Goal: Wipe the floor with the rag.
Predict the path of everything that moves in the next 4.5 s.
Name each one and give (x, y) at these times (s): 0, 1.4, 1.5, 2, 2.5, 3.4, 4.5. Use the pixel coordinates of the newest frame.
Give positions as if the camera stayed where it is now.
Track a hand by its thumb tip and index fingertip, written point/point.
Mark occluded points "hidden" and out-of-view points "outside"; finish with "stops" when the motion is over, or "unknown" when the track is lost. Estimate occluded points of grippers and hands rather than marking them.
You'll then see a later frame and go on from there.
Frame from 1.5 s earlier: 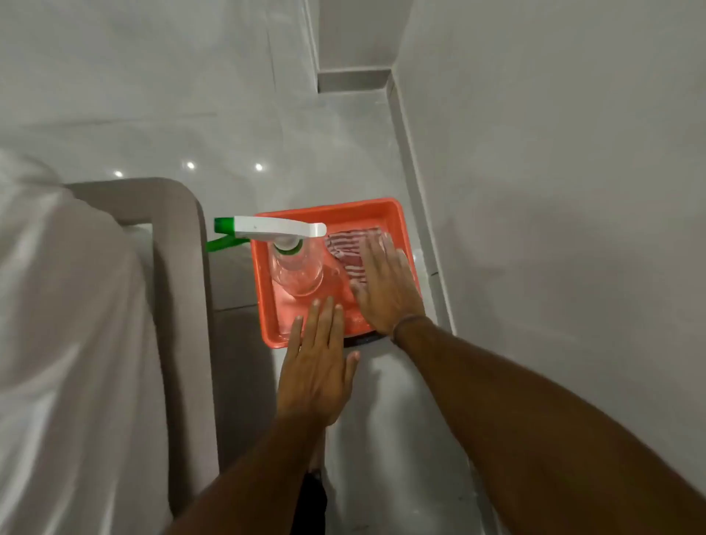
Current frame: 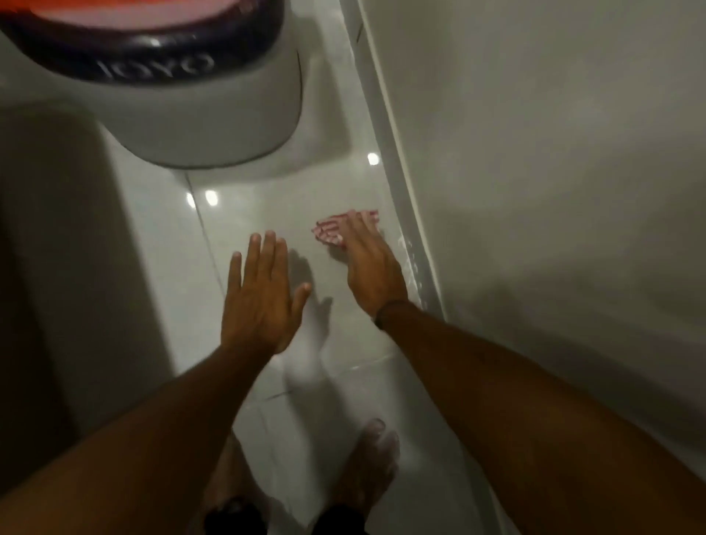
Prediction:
red and white striped rag: (343, 228) (395, 303) (385, 272) (373, 225) (401, 319) (397, 305) (381, 256)
right hand: (359, 251)/(349, 221) (403, 313)/(402, 289) (398, 287)/(394, 263) (387, 247)/(384, 225) (405, 338)/(409, 311) (399, 321)/(407, 299) (387, 273)/(393, 249)

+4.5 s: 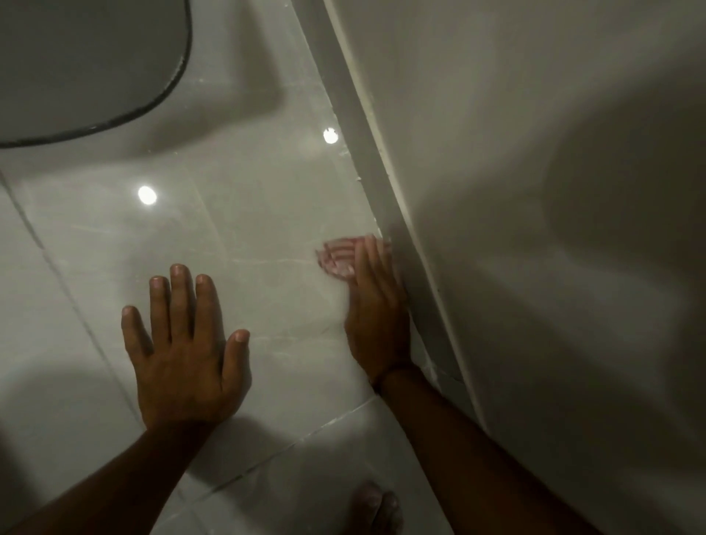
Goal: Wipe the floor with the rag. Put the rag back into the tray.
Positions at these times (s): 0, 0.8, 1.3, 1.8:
red and white striped rag: (349, 256) (392, 352) (494, 480) hidden
left hand: (236, 330)/(192, 276) (235, 329)/(193, 278) outside unknown
right hand: (360, 280)/(366, 245) (398, 372)/(403, 340) (511, 499)/(467, 449) unknown

